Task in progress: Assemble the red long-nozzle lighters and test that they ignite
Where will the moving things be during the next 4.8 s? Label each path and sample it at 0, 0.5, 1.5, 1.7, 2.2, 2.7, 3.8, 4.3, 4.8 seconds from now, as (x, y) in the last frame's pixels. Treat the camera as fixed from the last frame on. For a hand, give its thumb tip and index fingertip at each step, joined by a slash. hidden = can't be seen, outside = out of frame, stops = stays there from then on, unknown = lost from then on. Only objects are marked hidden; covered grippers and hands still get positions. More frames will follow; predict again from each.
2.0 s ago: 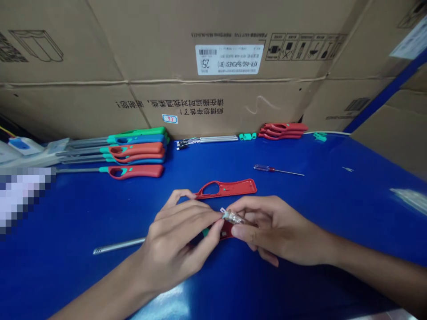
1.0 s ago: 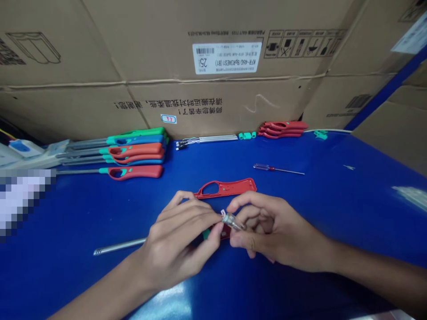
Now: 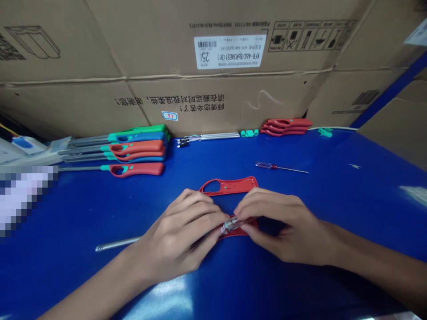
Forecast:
left hand: (219, 230)/(233, 224) (223, 225)/(233, 225) (224, 222)/(236, 226) (225, 219)/(235, 226) (225, 217)/(230, 227) (219, 219)/(226, 219) (216, 241)/(218, 227) (217, 240)/(225, 226) (223, 244)/(223, 229)
right hand: (247, 225)/(237, 226) (247, 227)/(240, 234) (248, 224)/(240, 232) (247, 226)/(240, 231) (246, 227)/(238, 231) (245, 223)/(238, 226) (242, 228)/(235, 234) (251, 220)/(243, 225) (250, 222)/(243, 228)

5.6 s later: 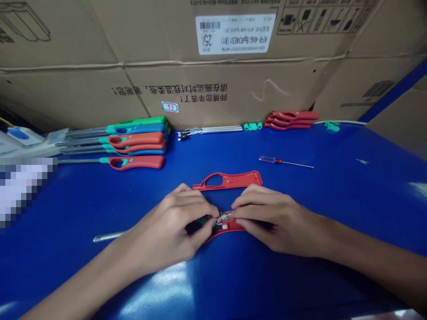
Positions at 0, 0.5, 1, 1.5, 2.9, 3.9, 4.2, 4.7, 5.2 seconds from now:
left hand: (215, 218)/(223, 223) (215, 218)/(224, 216) (210, 217)/(224, 207) (211, 217)/(224, 208) (212, 217)/(223, 216) stops
right hand: (243, 220)/(234, 226) (250, 218)/(239, 230) (251, 219)/(242, 230) (251, 219)/(239, 227) (252, 220)/(240, 233) (249, 222)/(237, 228) (247, 221)/(235, 227) (247, 222)/(234, 228) (245, 221)/(231, 229)

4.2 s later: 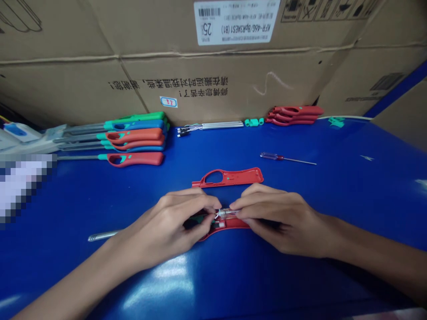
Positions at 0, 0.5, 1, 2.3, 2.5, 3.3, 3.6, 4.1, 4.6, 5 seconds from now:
clear lighter fuel tank: (232, 212) (231, 213) (230, 213) (232, 204) (233, 203) (236, 201) (236, 200) (238, 200) (235, 195) (235, 194)
red long-nozzle lighter body: (206, 224) (205, 225) (205, 224) (206, 210) (207, 208) (209, 206) (209, 204) (210, 204) (207, 202) (207, 202)
left hand: (212, 217)/(222, 212) (212, 217)/(222, 213) (212, 217)/(222, 215) (218, 219)/(219, 211) (219, 215)/(222, 208) (218, 214)/(221, 208) (217, 213)/(223, 206) (219, 214)/(225, 206) (218, 209)/(222, 200) (218, 208)/(223, 200)
right hand: (247, 219)/(235, 225) (248, 220)/(234, 226) (246, 218)/(231, 227) (244, 212)/(233, 219) (248, 207)/(234, 212) (253, 207)/(239, 214) (253, 207)/(248, 218) (253, 207)/(242, 207) (251, 206)/(240, 203) (248, 213)/(240, 209)

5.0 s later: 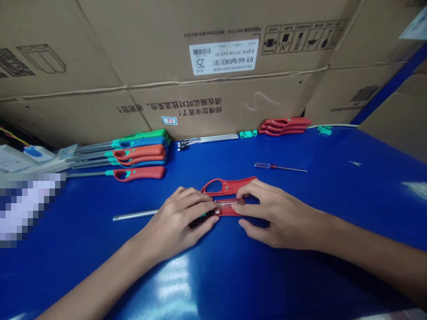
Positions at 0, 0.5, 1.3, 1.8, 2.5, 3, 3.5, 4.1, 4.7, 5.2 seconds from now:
clear lighter fuel tank: (231, 204) (232, 203) (232, 203) (238, 200) (238, 199) (238, 198) (238, 198) (238, 198) (232, 201) (232, 200)
red long-nozzle lighter body: (205, 212) (204, 211) (203, 210) (210, 206) (211, 206) (211, 206) (211, 206) (211, 205) stops
left hand: (215, 217)/(220, 210) (215, 217)/(219, 209) (211, 220)/(213, 206) (206, 218)/(203, 203) (207, 217)/(206, 203) (209, 217)/(211, 200) (211, 215)/(212, 200) (214, 215)/(211, 203) (213, 217)/(212, 204) (211, 215)/(206, 204)
right hand: (243, 221)/(236, 218) (243, 219)/(234, 215) (243, 217)/(235, 215) (252, 207)/(246, 210) (252, 207)/(248, 210) (252, 208)/(248, 209) (252, 208)/(248, 210) (251, 208)/(246, 209) (225, 222)/(216, 206) (220, 226)/(213, 205)

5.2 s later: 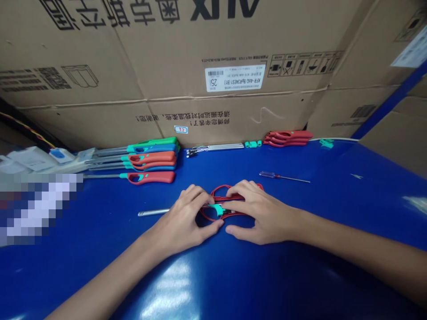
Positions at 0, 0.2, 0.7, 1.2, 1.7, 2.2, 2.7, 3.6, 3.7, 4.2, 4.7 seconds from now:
red lighter cover shell: (234, 191) (234, 191) (234, 191) (234, 191) (234, 191) (236, 186) (232, 180) (230, 204) stops
left hand: (220, 219)/(215, 208) (220, 219)/(214, 208) (221, 219)/(208, 207) (222, 219)/(209, 207) (218, 218)/(208, 205) (217, 217)/(210, 207) (198, 193)/(198, 187) (195, 209)/(198, 208) stops
right hand: (229, 230)/(221, 210) (229, 230)/(221, 210) (250, 204)/(242, 208) (247, 202)/(239, 209) (254, 198)/(251, 205) (252, 191)/(245, 185) (256, 186)/(241, 179) (245, 214)/(235, 197) (244, 216)/(235, 200) (246, 218)/(238, 202) (247, 216)/(242, 205)

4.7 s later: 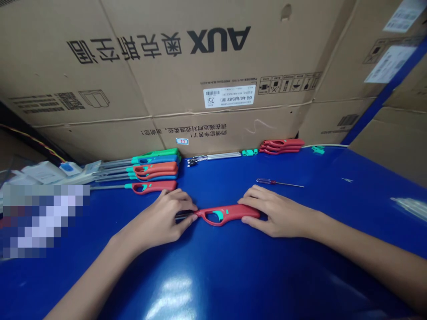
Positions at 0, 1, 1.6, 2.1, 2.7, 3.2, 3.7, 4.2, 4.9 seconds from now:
red long-nozzle lighter body: (218, 217) (211, 210) (229, 198) (228, 201) (228, 201) (228, 201) (230, 202) (228, 202) (226, 204)
red lighter cover shell: (230, 212) (233, 214) (242, 208) (243, 210) (243, 210) (243, 209) (244, 212) stops
left hand: (198, 216)/(200, 215) (201, 207)/(212, 212) (229, 194)/(232, 192) (231, 196)/(232, 195) (231, 197)/(232, 197) (232, 199)/(232, 199) (231, 199)/(230, 201) (229, 201)/(230, 201) (228, 202)/(226, 203)
right hand: (245, 220)/(240, 211) (242, 228)/(226, 210) (235, 224)/(229, 207) (236, 224)/(231, 212) (239, 225)/(233, 211) (238, 226)/(231, 208) (239, 226)/(233, 216) (236, 226)/(230, 209) (233, 226)/(230, 207)

